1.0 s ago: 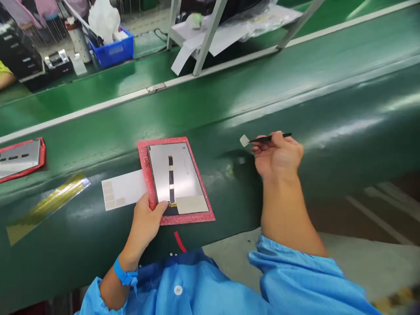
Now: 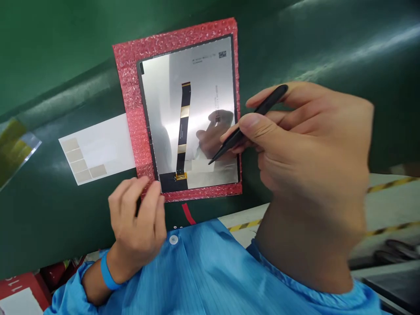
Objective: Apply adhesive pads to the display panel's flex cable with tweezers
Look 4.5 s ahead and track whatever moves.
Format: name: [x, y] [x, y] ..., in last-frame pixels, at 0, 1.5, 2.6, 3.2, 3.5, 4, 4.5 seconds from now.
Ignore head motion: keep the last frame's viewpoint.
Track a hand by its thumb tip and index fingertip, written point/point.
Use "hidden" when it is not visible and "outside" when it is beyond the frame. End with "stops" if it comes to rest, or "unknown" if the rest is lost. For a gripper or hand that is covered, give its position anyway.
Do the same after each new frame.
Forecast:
black tweezers: [248, 124] [225, 128] [226, 128] [226, 128] [226, 128] [232, 126] [245, 122]
small grey adhesive pad: [200, 164] [196, 176] [196, 177] [194, 177] [193, 178] [193, 176] [177, 175]
left hand: [156, 195]/[158, 182] [176, 196]/[179, 180] [172, 196]/[185, 178] [171, 196]/[186, 177] [172, 196]/[185, 176] [172, 195]/[183, 174] [208, 200]/[196, 167]
right hand: [230, 117]/[246, 111] [209, 129]/[216, 123] [210, 127]/[218, 121] [207, 128]/[215, 123] [206, 128]/[216, 124] [214, 130]/[224, 123] [216, 111]/[236, 118]

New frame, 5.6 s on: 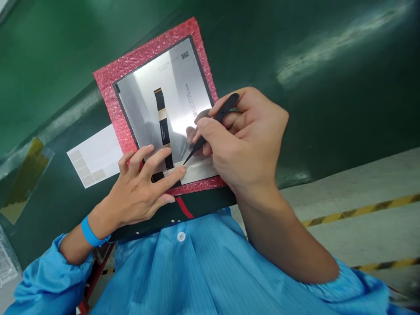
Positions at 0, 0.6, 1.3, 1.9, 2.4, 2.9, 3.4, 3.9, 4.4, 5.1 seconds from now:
display panel on red bubble wrap: [165, 116] [165, 116] [165, 116] [154, 147] [97, 137] [2, 94] [19, 87] [19, 99] stops
black tweezers: [211, 129] [209, 129] [202, 132] [188, 151] [209, 147] [196, 144] [191, 141] [92, 165] [95, 166] [100, 163]
left hand: [174, 200]/[182, 173] [156, 191]/[168, 173] [151, 193]/[156, 181] [133, 148]/[126, 146] [74, 133]/[69, 114] outside [19, 78]/[31, 83] [102, 188]/[97, 173] [110, 187]/[103, 171] [110, 187]/[103, 171]
right hand: [193, 119]/[214, 121] [191, 118]/[210, 118] [192, 125]/[205, 122] [172, 132]/[184, 139] [192, 136]/[202, 131] [179, 136]/[193, 130] [178, 131]/[197, 127] [75, 162]/[101, 153] [81, 163]/[100, 157] [84, 159]/[103, 153]

